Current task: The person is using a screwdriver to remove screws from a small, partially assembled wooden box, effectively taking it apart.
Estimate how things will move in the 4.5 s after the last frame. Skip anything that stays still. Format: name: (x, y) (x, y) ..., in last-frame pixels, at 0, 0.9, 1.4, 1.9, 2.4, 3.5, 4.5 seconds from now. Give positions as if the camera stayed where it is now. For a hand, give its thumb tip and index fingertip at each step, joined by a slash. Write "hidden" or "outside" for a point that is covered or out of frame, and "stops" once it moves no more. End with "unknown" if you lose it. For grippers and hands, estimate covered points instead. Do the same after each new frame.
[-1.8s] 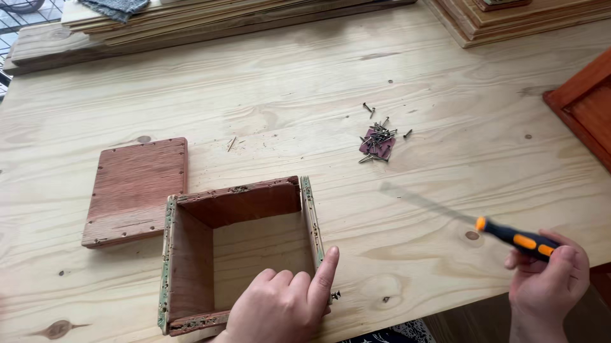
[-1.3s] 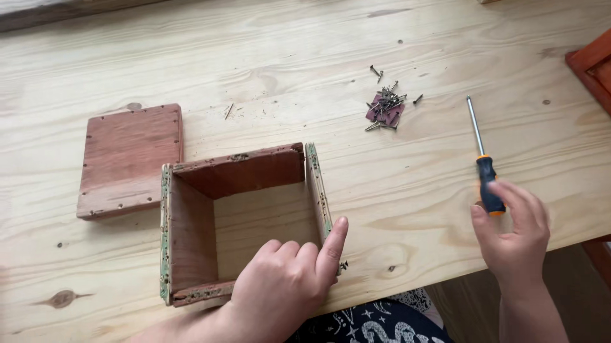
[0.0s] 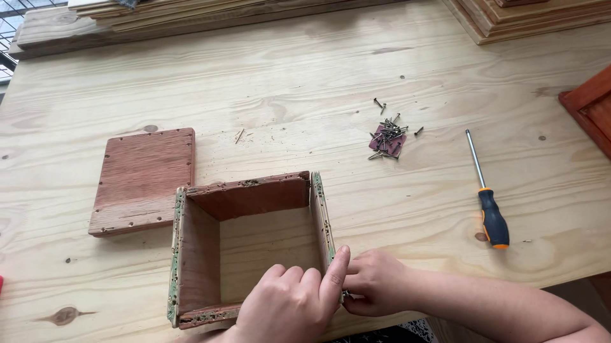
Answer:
metal screw: (346, 295) (346, 294) (384, 198) (370, 164) stops
left hand: (316, 281)/(343, 250) (348, 294)/(341, 250) (345, 292)/(341, 249) (342, 292)/(340, 248) (330, 281)/(341, 250) (322, 279)/(341, 253) (321, 277)/(342, 253)
right hand: (346, 296)/(346, 292) (352, 292)/(347, 296) (384, 202)/(388, 199) (346, 293)/(345, 301) (347, 296)/(351, 292) (346, 296)/(345, 288) (349, 300)/(352, 291)

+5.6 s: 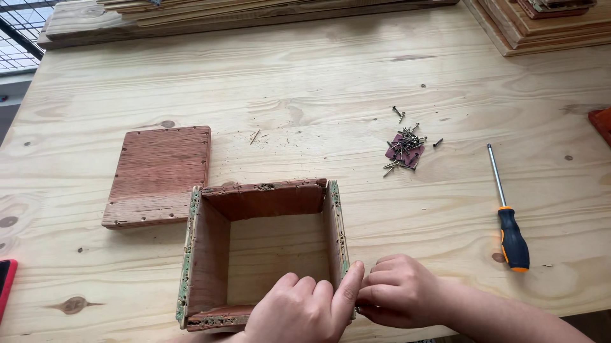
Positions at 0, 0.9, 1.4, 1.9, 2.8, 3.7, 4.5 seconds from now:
metal screw: (359, 309) (360, 305) (369, 283) (389, 169) stops
metal screw: hidden hidden (357, 309) (357, 309) (386, 237) (366, 185) (366, 185)
left hand: (335, 287)/(356, 264) (339, 287)/(356, 263) (345, 288)/(355, 262) (328, 290)/(357, 260) (331, 293)/(356, 261) (324, 296)/(356, 261) (349, 309)/(354, 262)
right hand: (361, 305)/(353, 298) (361, 299)/(368, 297) (371, 287)/(370, 284) (372, 238)/(373, 237) (385, 247)/(396, 254) (364, 299)/(372, 295) (486, 248)/(523, 220)

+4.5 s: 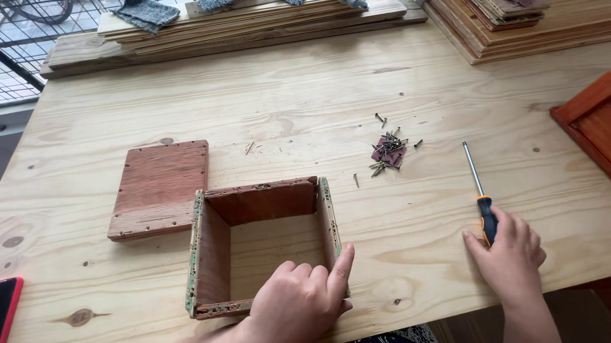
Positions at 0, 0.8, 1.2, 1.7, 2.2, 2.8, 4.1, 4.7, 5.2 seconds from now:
screwdriver with black and orange handle: (483, 198) (454, 283) (439, 287) (446, 290) (447, 291) (446, 288) (438, 283) (437, 275) (438, 272)
right hand: (468, 233)/(498, 205) (523, 269)/(513, 274) (503, 268)/(489, 272) (512, 276)/(495, 278) (518, 275)/(500, 280) (512, 274)/(498, 277) (508, 259)/(476, 267) (517, 274)/(475, 255) (521, 266)/(478, 246)

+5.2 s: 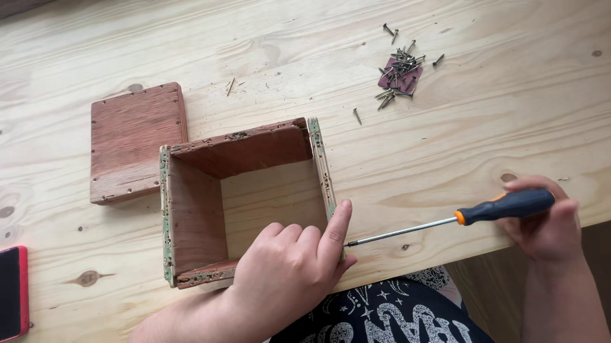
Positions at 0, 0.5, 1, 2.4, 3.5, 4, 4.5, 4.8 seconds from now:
screwdriver with black and orange handle: (458, 217) (454, 217) (430, 196) (439, 196) stops
small wooden side panel: (323, 185) (323, 185) (323, 185) (323, 185) (334, 201) outside (242, 81) (246, 87)
left hand: (355, 251)/(346, 204) (354, 249)/(345, 202) (355, 248)/(347, 201) (356, 247)/(346, 201) (330, 174)/(335, 174) (149, 11)/outside (221, 67)/(210, 78) (172, 106)/(185, 88)
right hand: (564, 206)/(508, 182) (537, 213)/(512, 177) (512, 196)/(503, 181) (351, 241)/(359, 241) unknown

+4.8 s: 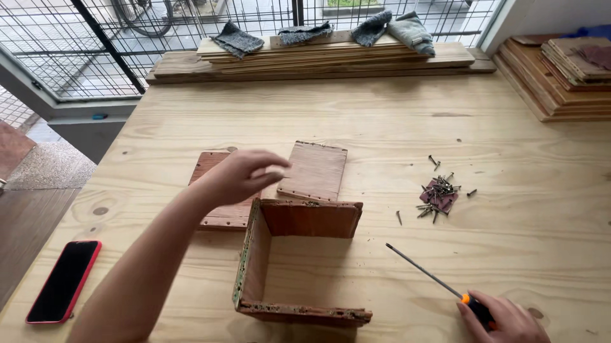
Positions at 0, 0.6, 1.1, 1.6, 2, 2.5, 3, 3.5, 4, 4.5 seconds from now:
screwdriver with black and orange handle: (464, 298) (464, 298) (464, 298) (464, 298) (464, 298) (499, 292) (504, 330) (492, 324) (505, 299) (507, 275)
wooden box frame: (300, 261) (292, 307) (296, 320) (319, 304) (332, 315) (328, 310) (328, 310) (327, 307) (325, 306) (320, 306)
metal screw: hidden hidden hidden hidden hidden hidden hidden (378, 274) (382, 272) (385, 251)
left hand: (279, 175)/(288, 166) (273, 309)/(237, 280) outside/(250, 337) outside/(271, 315) outside (239, 261)/(244, 244) (292, 263)/(295, 239) (298, 263)/(297, 246) (297, 261)/(293, 247) (291, 259)/(280, 255)
right hand: (464, 307)/(473, 291) (467, 310)/(474, 300) (468, 310)/(473, 299) (474, 316)/(478, 305) (496, 329)/(503, 305) (533, 317)/(528, 303) (554, 342)/(538, 339) outside/(532, 339) (564, 320)/(552, 304) (556, 297)/(589, 258)

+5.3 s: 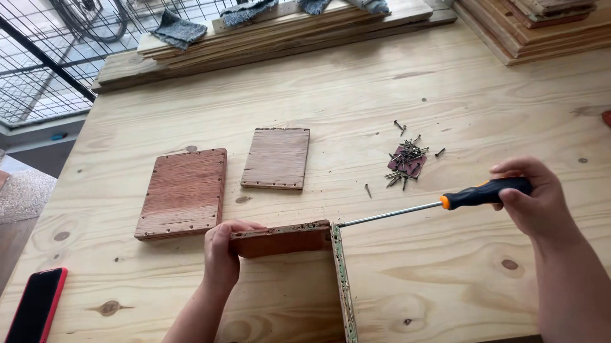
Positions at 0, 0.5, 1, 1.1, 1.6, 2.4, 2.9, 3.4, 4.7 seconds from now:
wooden box frame: (286, 284) (292, 272) (288, 272) (287, 271) stops
left hand: (228, 223)/(252, 234) (224, 225)/(255, 230) (221, 229)/(250, 236) (221, 228)/(249, 237) (223, 229)/(249, 238) (221, 230)/(247, 237) stops
right hand: (502, 188)/(496, 171) (515, 193)/(477, 171) (496, 181)/(468, 194) (490, 179)/(471, 193) (525, 192)/(509, 171) (515, 198)/(487, 172) (506, 172)/(472, 175) (504, 185)/(476, 170) (502, 177)/(482, 175)

